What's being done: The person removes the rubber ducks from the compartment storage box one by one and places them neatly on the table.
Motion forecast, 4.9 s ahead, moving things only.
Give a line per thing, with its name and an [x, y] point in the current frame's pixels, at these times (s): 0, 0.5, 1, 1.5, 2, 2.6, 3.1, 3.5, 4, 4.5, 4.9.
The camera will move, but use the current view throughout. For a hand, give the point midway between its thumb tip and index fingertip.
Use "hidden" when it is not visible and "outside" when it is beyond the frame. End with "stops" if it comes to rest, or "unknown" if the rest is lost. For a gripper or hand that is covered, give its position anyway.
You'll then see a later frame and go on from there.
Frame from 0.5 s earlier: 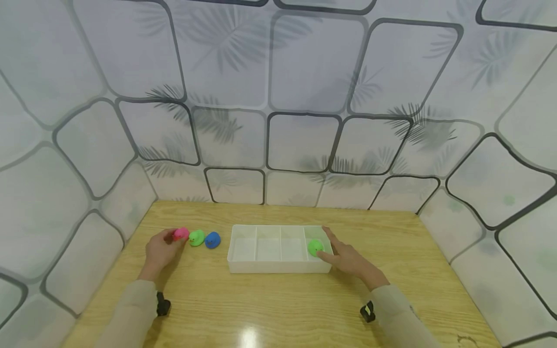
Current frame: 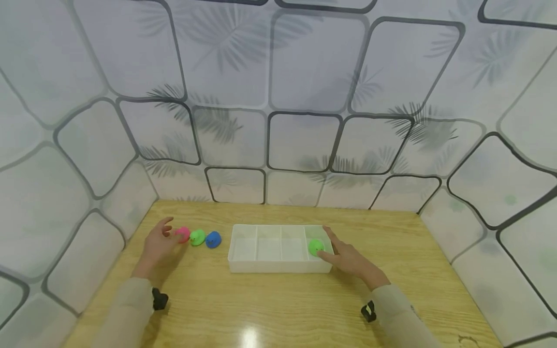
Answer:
left hand: [178, 225] [189, 211] [224, 210] [260, 217] [281, 223] [297, 230] [307, 235] [311, 237] [315, 241] [318, 244] [319, 246]

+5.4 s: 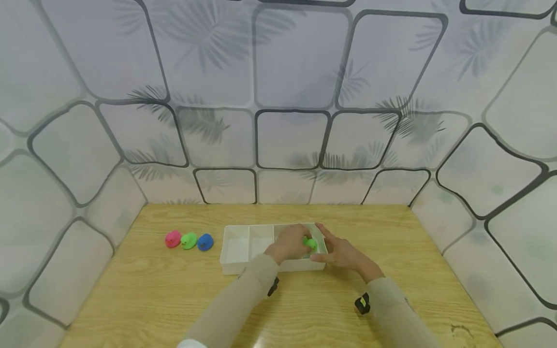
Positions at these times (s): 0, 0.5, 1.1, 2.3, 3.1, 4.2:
green rubber duck: [311, 244] [311, 243] [311, 240] [296, 225] [267, 216] [234, 215]
left hand: [310, 245] [311, 244] [313, 241] [298, 225] [270, 216] [234, 215]

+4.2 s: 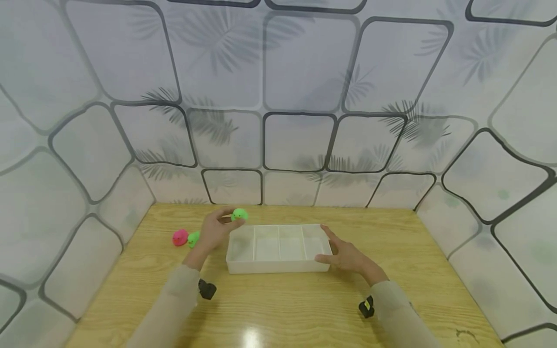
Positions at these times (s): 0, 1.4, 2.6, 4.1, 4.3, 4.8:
green rubber duck: [240, 215] [193, 218] [168, 225] [163, 234] stops
left hand: [241, 215] [193, 216] [169, 223] [164, 233] stops

